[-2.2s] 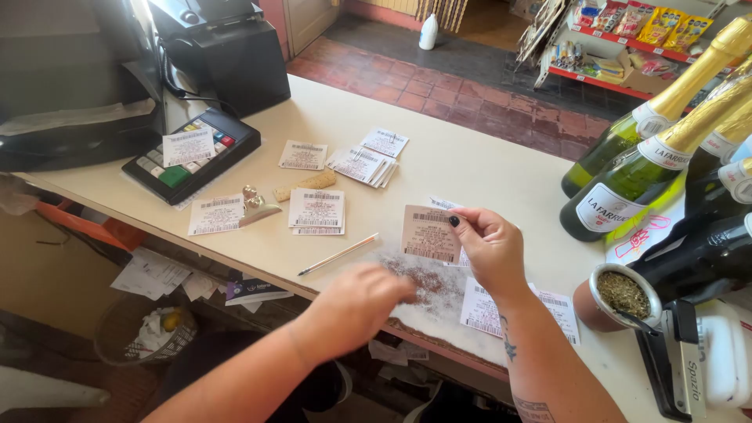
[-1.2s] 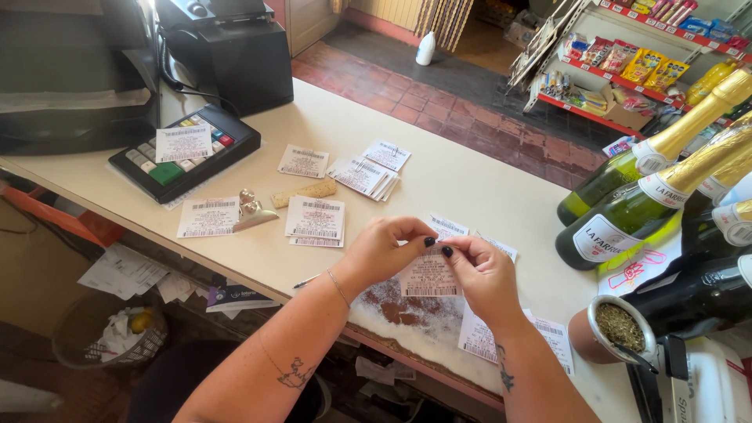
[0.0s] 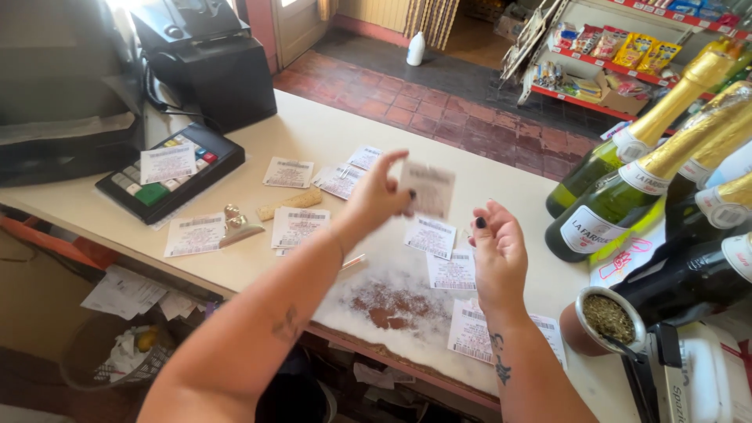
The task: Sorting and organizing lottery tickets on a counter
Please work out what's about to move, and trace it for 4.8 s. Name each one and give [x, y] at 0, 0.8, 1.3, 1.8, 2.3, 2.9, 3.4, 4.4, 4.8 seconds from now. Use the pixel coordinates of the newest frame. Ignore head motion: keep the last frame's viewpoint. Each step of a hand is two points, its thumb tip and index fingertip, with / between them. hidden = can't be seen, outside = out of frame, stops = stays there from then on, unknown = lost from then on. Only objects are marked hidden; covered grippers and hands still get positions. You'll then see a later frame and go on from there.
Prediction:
white lottery ticket with barcodes: [427, 190] [412, 184] stops
white lottery ticket with barcodes: [300, 227] [300, 227] [307, 226] [363, 231] [399, 315] [399, 313] [397, 314] [382, 294] [394, 307]
white lottery ticket with barcodes: [472, 330] [472, 330] [472, 330] [472, 330] [470, 334] [456, 341] [446, 337] [426, 344] [426, 344]
white lottery ticket with barcodes: hidden hidden hidden hidden hidden hidden [497, 337] [482, 349] [493, 364]
white lottery ticket with barcodes: [548, 338] [548, 338] [548, 338] [548, 338] [548, 338] [541, 358] [546, 363] [540, 369] [540, 369]
left hand: [408, 195]/[407, 155] [305, 241]/[314, 209] [304, 237]/[309, 204] [364, 213]/[370, 191] [393, 291]/[406, 288] [388, 287]/[400, 284] [387, 289]/[402, 285] [370, 271]/[380, 264] [414, 294]/[412, 284]
right hand: [481, 221]/[488, 206] [476, 230]/[478, 221] [500, 220]/[504, 207] [508, 221]/[504, 213] [454, 397]/[461, 357] [467, 399]/[475, 355] [447, 405]/[464, 359] [477, 380]/[475, 376] [491, 389]/[491, 392]

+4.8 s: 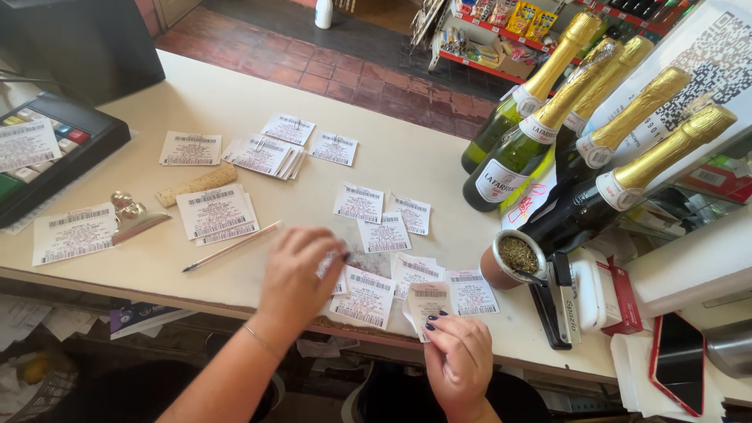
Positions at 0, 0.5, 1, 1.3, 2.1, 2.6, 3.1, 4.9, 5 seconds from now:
white lottery ticket with barcodes: [330, 273] [308, 273] [308, 273] [308, 273] [308, 273] [308, 273] [308, 273] [308, 273] [322, 282]
white lottery ticket with barcodes: [428, 309] [362, 247] [364, 267] [363, 268] [362, 269] [374, 280] [423, 241] [472, 230] [472, 230]
white lottery ticket with barcodes: [417, 275] [422, 285] [422, 285] [422, 286] [421, 288] [410, 249] [438, 234] [479, 240] [479, 240]
white lottery ticket with barcodes: [472, 293] [472, 293] [472, 293] [472, 293] [472, 293] [472, 293] [498, 315] [496, 327] [496, 327]
left hand: [348, 257]/[345, 249] [348, 247]/[353, 250] [350, 259]/[358, 263] [346, 261]/[355, 264] [346, 262]/[354, 265] [369, 271]/[375, 268] [414, 214]/[421, 222] [377, 382]/[363, 320] [360, 365]/[337, 302]
right hand: [428, 331]/[428, 334] [429, 292]/[438, 265] [419, 295]/[432, 276] [420, 293]/[427, 270] [407, 293]/[414, 263] [425, 241]/[407, 237] [466, 317]/[471, 292] [416, 406]/[420, 374] [383, 378]/[386, 347]

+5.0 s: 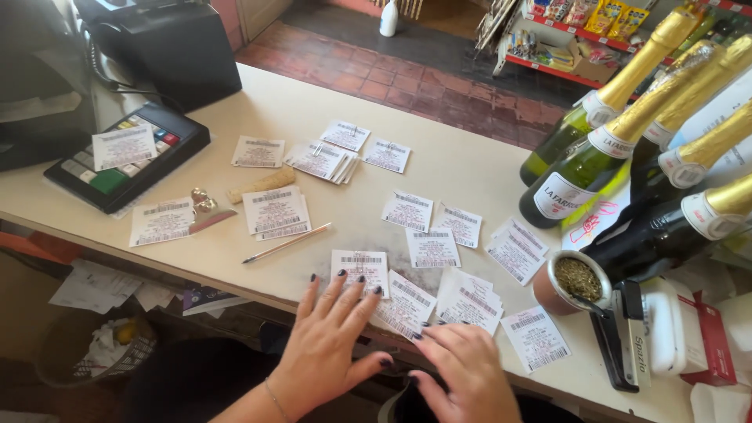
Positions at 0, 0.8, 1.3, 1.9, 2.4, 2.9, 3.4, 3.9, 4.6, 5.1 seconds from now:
white lottery ticket with barcodes: [360, 274] [326, 261] [332, 261] [364, 227] [400, 196] [423, 207] [426, 200] [415, 213] [417, 213] [415, 204]
white lottery ticket with barcodes: [432, 248] [427, 246] [431, 242] [435, 237] [449, 234] [430, 214] [428, 204] [415, 215] [417, 214] [415, 206]
white lottery ticket with barcodes: [405, 305] [390, 294] stops
left hand: [391, 359]/[374, 296] [327, 304]/[327, 276] [328, 269]/[356, 236] [365, 210]/[374, 201] [392, 184]/[397, 174] [415, 188]/[418, 183] [419, 197]/[423, 178] [404, 198]/[420, 185] [408, 192]/[422, 177] [410, 182]/[420, 173]
right hand: [413, 375]/[418, 345] [430, 246]/[440, 226] [431, 245]/[442, 231] [427, 233]/[442, 212] [448, 230]/[453, 219] [432, 197]/[437, 204] [435, 183]/[438, 190] [429, 214]/[431, 179] [433, 209]/[436, 179] [432, 208]/[440, 187]

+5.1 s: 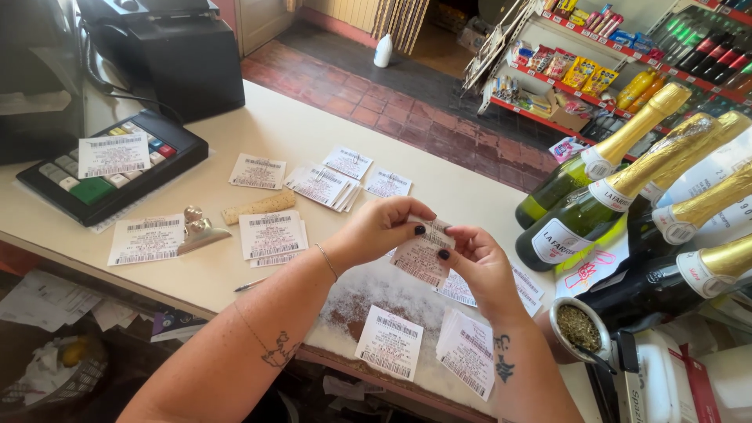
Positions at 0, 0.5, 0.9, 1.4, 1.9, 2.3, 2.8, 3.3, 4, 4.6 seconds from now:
white lottery ticket with barcodes: [423, 250] [418, 265] [421, 264] [425, 262] [424, 265] [378, 157] [332, 162] [352, 167] stops
white lottery ticket with barcodes: [423, 251] [419, 266] [421, 265] [426, 263] [425, 266] [379, 158] [333, 163] [353, 166] hidden hidden
left hand: [419, 226]/[430, 218] [419, 237]/[430, 229] [423, 236]/[432, 232] [422, 229]/[430, 230] [424, 232]/[429, 231] [364, 158]/[359, 129] [322, 161]/[320, 137] [331, 153]/[333, 133] [271, 240]/[260, 208] [268, 225]/[263, 206]
right hand: [439, 254]/[448, 233] [436, 259]/[448, 259] [438, 256]/[450, 258] [445, 250]/[453, 239] [446, 254]/[440, 240] [476, 232]/[484, 212] [466, 238]/[469, 226] [472, 247]/[467, 232] [454, 257]/[452, 248] [474, 242]/[473, 233]

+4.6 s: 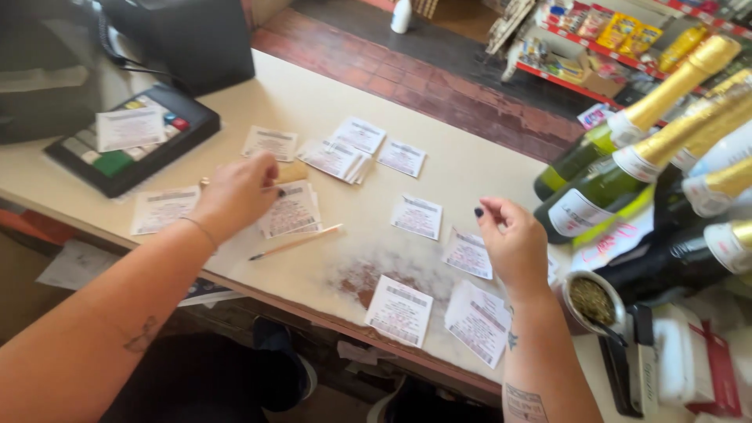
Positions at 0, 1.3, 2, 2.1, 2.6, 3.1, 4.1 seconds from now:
white lottery ticket with barcodes: hidden hidden [538, 347] [538, 347] [545, 356] [475, 300] [435, 239]
white lottery ticket with barcodes: [286, 208] [447, 233] [424, 194] [423, 194] [428, 205] [447, 230] [433, 235]
left hand: [277, 195]/[272, 176] [438, 209]/[443, 198] [407, 174]/[408, 169] [408, 175]/[409, 172] [414, 184]/[414, 186] [428, 213]/[446, 201] [423, 228]/[442, 206]
right hand: [482, 212]/[482, 202] [466, 214]/[470, 215] [566, 387]/[551, 371] [482, 401]/[486, 360] [508, 398]/[541, 360] [469, 320]/[460, 306] [439, 248]/[460, 219]

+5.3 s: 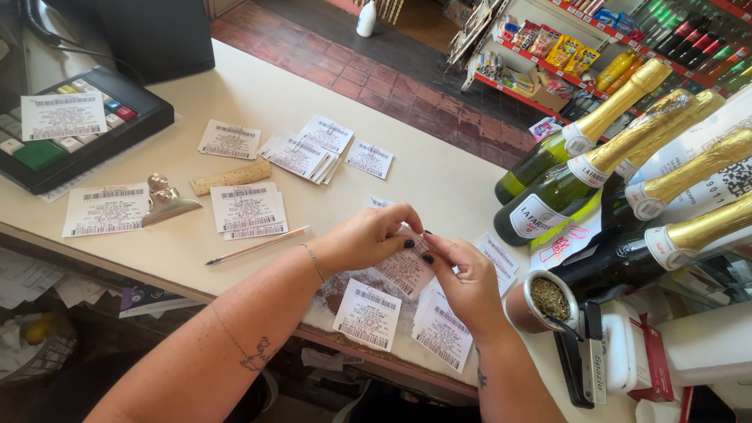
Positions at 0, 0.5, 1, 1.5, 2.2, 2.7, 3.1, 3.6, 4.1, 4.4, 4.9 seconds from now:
white lottery ticket with barcodes: [408, 267] [409, 265] [402, 250] [403, 255] [406, 257] [413, 257] [400, 262] [395, 151] hidden hidden hidden
white lottery ticket with barcodes: [407, 266] [408, 264] [402, 247] [403, 254] [406, 256] [412, 256] [400, 261] [395, 150] [371, 160] stops
left hand: [407, 240]/[416, 233] [408, 240]/[419, 229] [406, 232]/[418, 225] [407, 237]/[420, 232] [410, 234]/[420, 232] [409, 240]/[417, 232] [404, 244]/[407, 237] [376, 152]/[375, 132] [256, 173]/[253, 177] [248, 224]/[235, 186] [248, 225]/[230, 189]
right hand: [426, 253]/[424, 232] [435, 252]/[425, 238] [418, 258]/[438, 245] [410, 259]/[438, 242] [423, 252]/[433, 256] [427, 253]/[435, 234] [421, 254]/[414, 244] [448, 247]/[469, 216] [436, 258]/[445, 231] [438, 256]/[446, 230] [454, 243]/[464, 224]

